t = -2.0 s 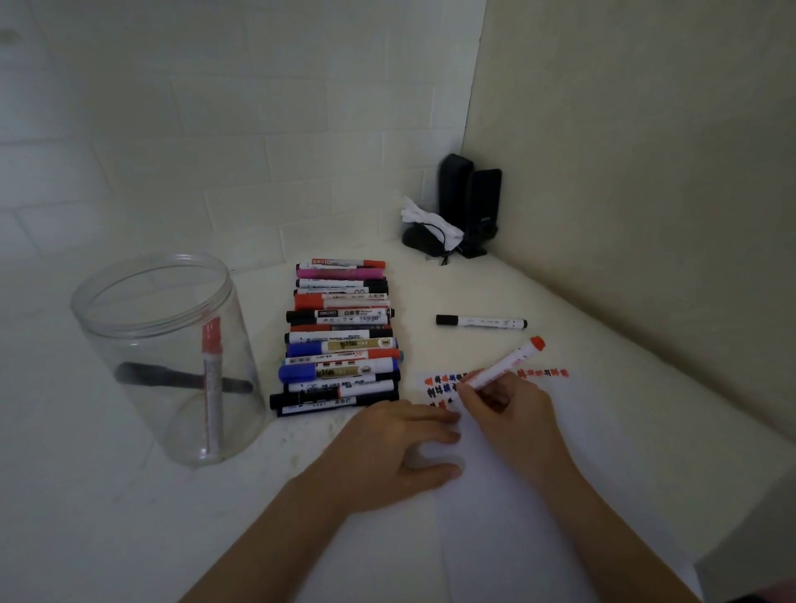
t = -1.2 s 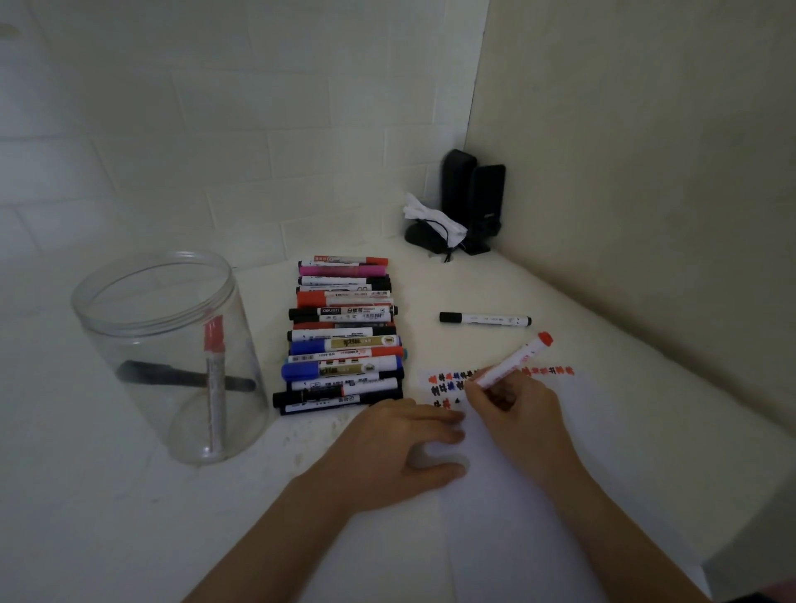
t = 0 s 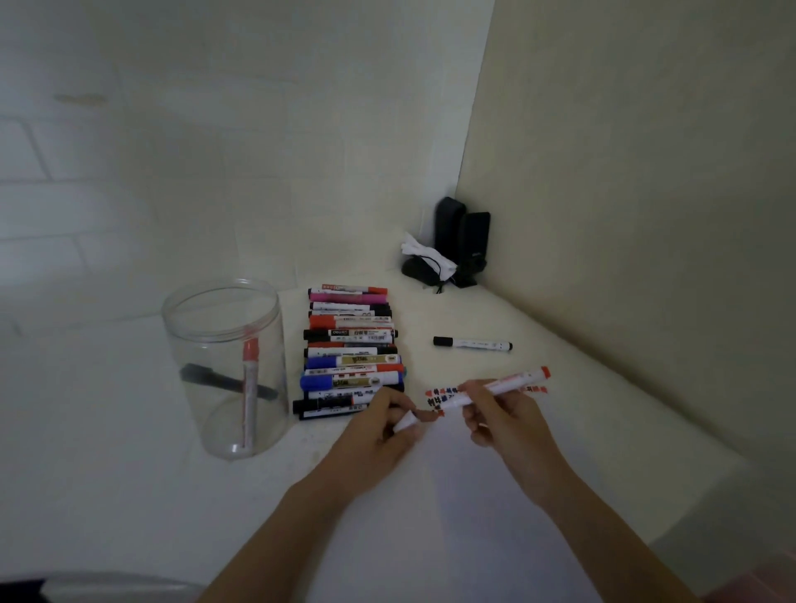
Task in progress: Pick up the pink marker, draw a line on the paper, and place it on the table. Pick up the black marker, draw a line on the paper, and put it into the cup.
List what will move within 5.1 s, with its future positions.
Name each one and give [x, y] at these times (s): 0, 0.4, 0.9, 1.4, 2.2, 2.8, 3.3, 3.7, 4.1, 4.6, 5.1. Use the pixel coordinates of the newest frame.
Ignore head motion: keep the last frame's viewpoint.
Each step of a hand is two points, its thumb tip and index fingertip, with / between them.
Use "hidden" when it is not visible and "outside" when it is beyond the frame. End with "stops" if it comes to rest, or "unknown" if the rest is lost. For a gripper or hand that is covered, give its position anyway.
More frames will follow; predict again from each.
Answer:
white marker with red end: [495, 388] [474, 396] [457, 413] [430, 424] [466, 358] [476, 355] stops
slim black marker: [338, 412] [338, 412] [338, 412] [338, 412] [366, 414] [471, 400] [457, 408] [519, 385] [501, 387] [496, 390] [494, 392]
left hand: [419, 424]/[417, 411] [417, 425]/[416, 422] [418, 430]/[416, 425] [401, 426]/[402, 415] [365, 403]/[366, 377] [399, 416]/[404, 403] [433, 421]/[435, 424] [447, 439]/[439, 404] [458, 446]/[456, 415] stops
right hand: [466, 386]/[453, 398] [445, 394]/[436, 405] [419, 409]/[425, 430] [451, 416]/[445, 421] [470, 361]/[469, 345] [450, 389]/[443, 401] [431, 401]/[429, 429] [494, 376]/[482, 381] [463, 388]/[468, 396] [460, 399]/[464, 407] [461, 403]/[460, 403]

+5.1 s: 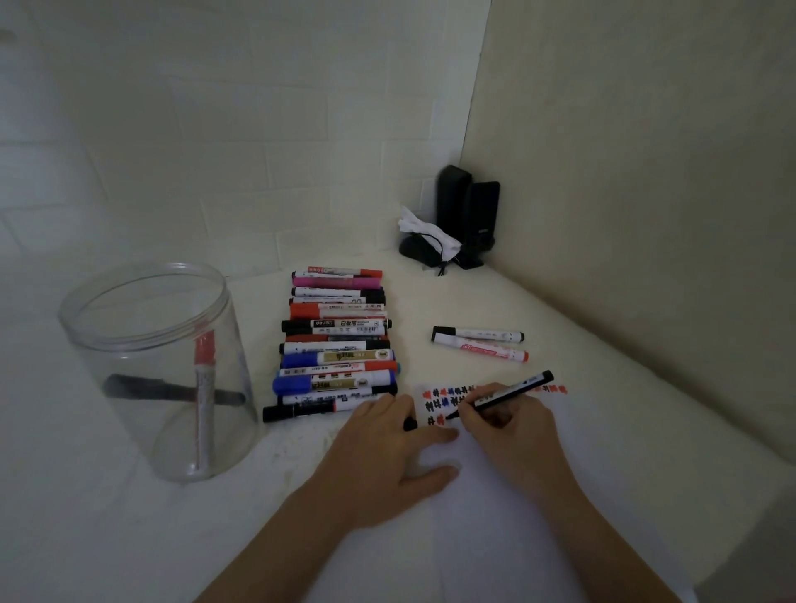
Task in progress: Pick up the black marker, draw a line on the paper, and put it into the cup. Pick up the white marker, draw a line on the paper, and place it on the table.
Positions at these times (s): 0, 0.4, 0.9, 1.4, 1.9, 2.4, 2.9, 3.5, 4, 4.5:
slim black marker: [504, 394] [504, 395] [511, 390] [510, 402] [476, 428] [444, 432] [302, 399] [214, 333] [223, 394] [223, 394]
half-black, half-white marker: [328, 405] [328, 405] [328, 405] [328, 405] [328, 405] [328, 405] [328, 405] [328, 405] [356, 422] [446, 396]
left hand: [459, 461]/[456, 425] [458, 461]/[456, 424] [457, 464]/[457, 428] [397, 433]/[412, 396] [389, 454]/[404, 438] [395, 452]/[404, 442] [227, 354]/[219, 312] [170, 277]/[133, 255] [315, 418]/[330, 391] [403, 417]/[409, 406]
right hand: [464, 408]/[463, 409] [464, 406]/[464, 406] [469, 398]/[473, 413] [480, 391]/[462, 403] [444, 417]/[430, 436] [412, 419]/[402, 448] [300, 430]/[289, 438] [356, 408]/[347, 407] [345, 419]/[351, 397] [431, 394]/[428, 419]

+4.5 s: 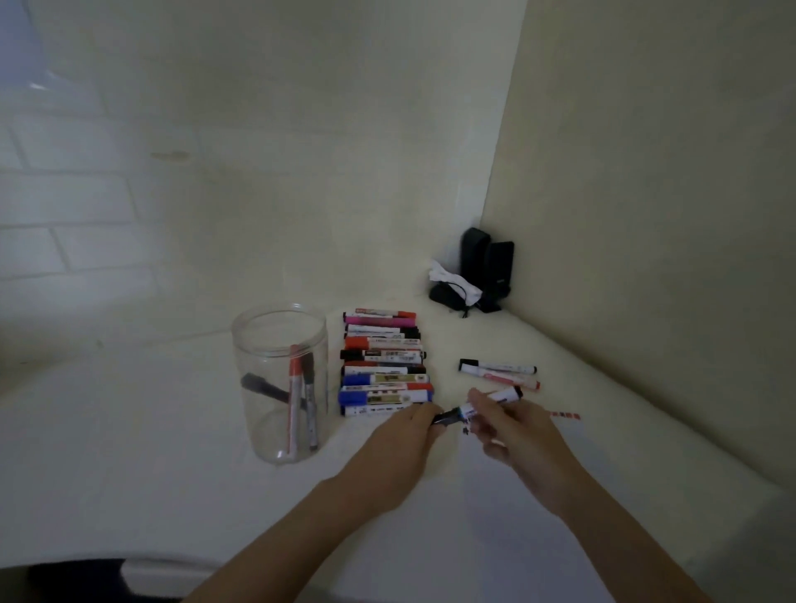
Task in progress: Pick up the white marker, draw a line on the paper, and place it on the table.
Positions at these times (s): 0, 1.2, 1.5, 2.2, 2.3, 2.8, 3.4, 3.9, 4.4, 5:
half-black, half-white marker: [473, 408] [473, 425] [469, 447] [521, 377] [532, 376] [534, 398] [527, 402] [530, 401] [527, 401] [527, 408]
left hand: [443, 416]/[445, 411] [459, 407]/[457, 407] [444, 434]/[437, 450] [460, 442]/[463, 432] [467, 450]/[468, 438] [477, 448]/[486, 430] [476, 444]/[489, 439] [476, 444]/[488, 438] [477, 444]/[491, 437] [450, 437]/[451, 427]
right hand: [464, 398]/[461, 418] [467, 423]/[475, 442] [477, 445]/[466, 440] [510, 398]/[503, 379] [507, 396]/[498, 394] [506, 402]/[507, 410] [493, 413]/[499, 412] [496, 413]/[502, 413] [497, 415]/[503, 424] [489, 418]/[490, 427]

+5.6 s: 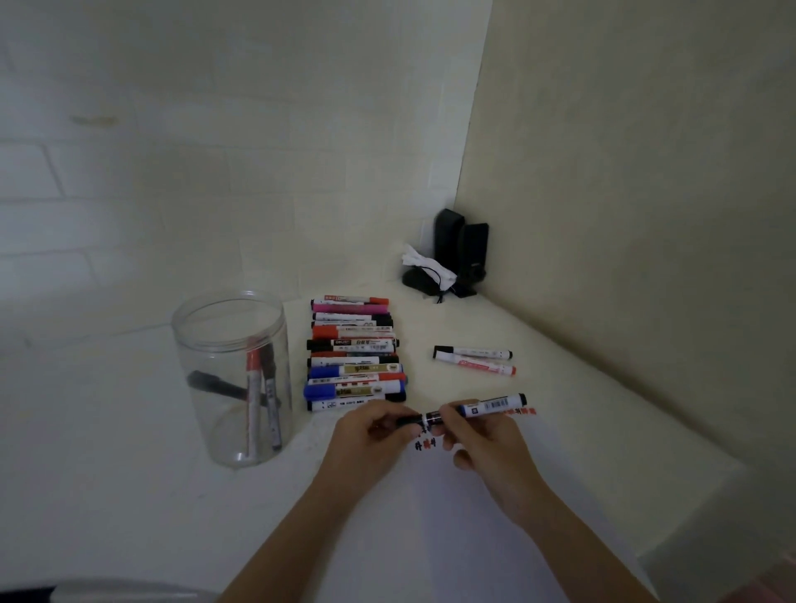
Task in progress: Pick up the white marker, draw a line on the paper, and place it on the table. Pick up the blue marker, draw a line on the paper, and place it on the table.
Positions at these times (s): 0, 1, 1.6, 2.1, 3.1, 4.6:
half-black, half-white marker: [471, 410] [440, 426] [470, 371] [461, 373] stops
blue-capped marker with gold label: [354, 389] [354, 389] [360, 390] [446, 398] [505, 392] [481, 403]
left hand: [414, 424]/[420, 410] [403, 424]/[405, 406] [353, 387]/[360, 365] [425, 404]/[430, 390] [447, 463]/[420, 411] [436, 447]/[417, 411]
right hand: [444, 409]/[437, 417] [447, 427]/[440, 424] [474, 371]/[475, 358] [449, 383]/[444, 401] [466, 395]/[467, 399] [448, 413]/[452, 411]

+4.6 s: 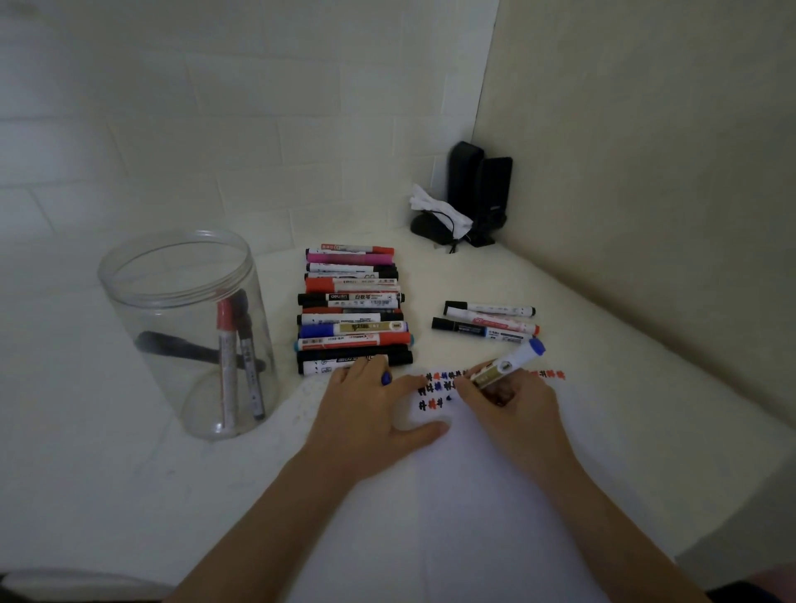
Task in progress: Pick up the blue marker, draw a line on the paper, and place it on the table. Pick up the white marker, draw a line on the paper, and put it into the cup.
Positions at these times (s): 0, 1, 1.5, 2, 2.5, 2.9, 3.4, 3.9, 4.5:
blue-capped marker with gold label: [500, 368] [520, 347] [469, 378] [433, 381] [418, 409] [482, 352] [474, 339] [482, 342] [482, 342]
white marker with black cap: [348, 364] [348, 364] [348, 364] [348, 364] [348, 364] [361, 364] [369, 364] [476, 366] [446, 425]
left hand: [445, 419]/[424, 376] [401, 411]/[408, 386] [403, 417]/[408, 398] [393, 403]/[398, 386] [381, 410]/[388, 386] [353, 372]/[356, 336] [368, 355]/[366, 337] [378, 351]/[387, 362] [408, 404]/[406, 409]
right hand: [459, 379]/[464, 377] [485, 339]/[475, 360] [439, 370]/[432, 390] [407, 374]/[409, 390] [463, 399]/[454, 395] [488, 356]/[491, 340] [456, 352]/[449, 320] [448, 349]/[436, 371] [447, 401]/[437, 412]

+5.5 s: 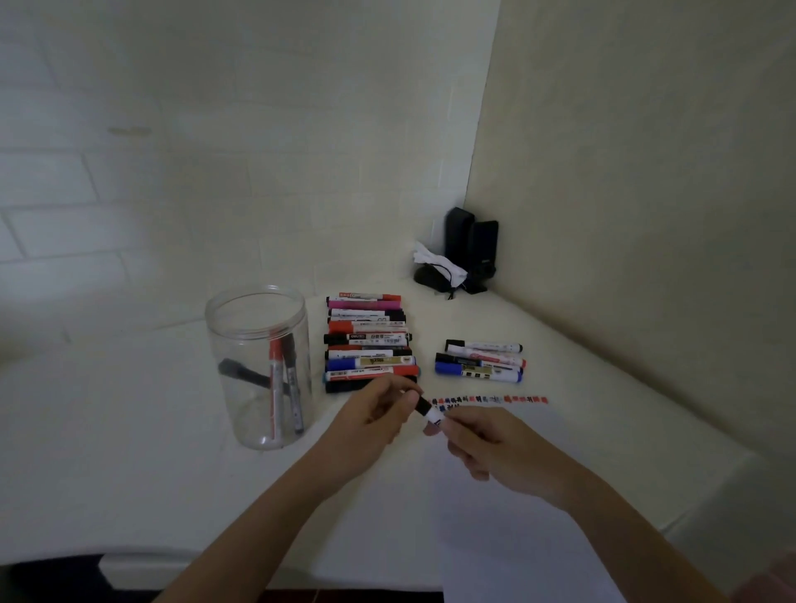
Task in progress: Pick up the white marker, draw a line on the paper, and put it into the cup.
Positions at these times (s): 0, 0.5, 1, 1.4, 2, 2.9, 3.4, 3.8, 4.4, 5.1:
white marker with black cap: [442, 420] [441, 419] [453, 429] [478, 432] [493, 371] [494, 386] [492, 386] [494, 387] [503, 382] [477, 394]
left hand: [415, 392]/[427, 393] [408, 379]/[426, 386] [441, 428]/[446, 417] [410, 422]/[414, 423] [456, 440]/[440, 396] [453, 437]/[434, 400] [453, 437]/[434, 401] [453, 439]/[434, 401] [418, 404]/[422, 384] [401, 422]/[412, 409]
right hand: [440, 419]/[423, 434] [431, 414]/[426, 422] [447, 427]/[439, 432] [469, 431]/[457, 418] [471, 382]/[466, 384] [460, 399]/[464, 403] [459, 404]/[462, 402] [461, 404]/[462, 401] [467, 392]/[466, 394] [445, 392]/[433, 403]

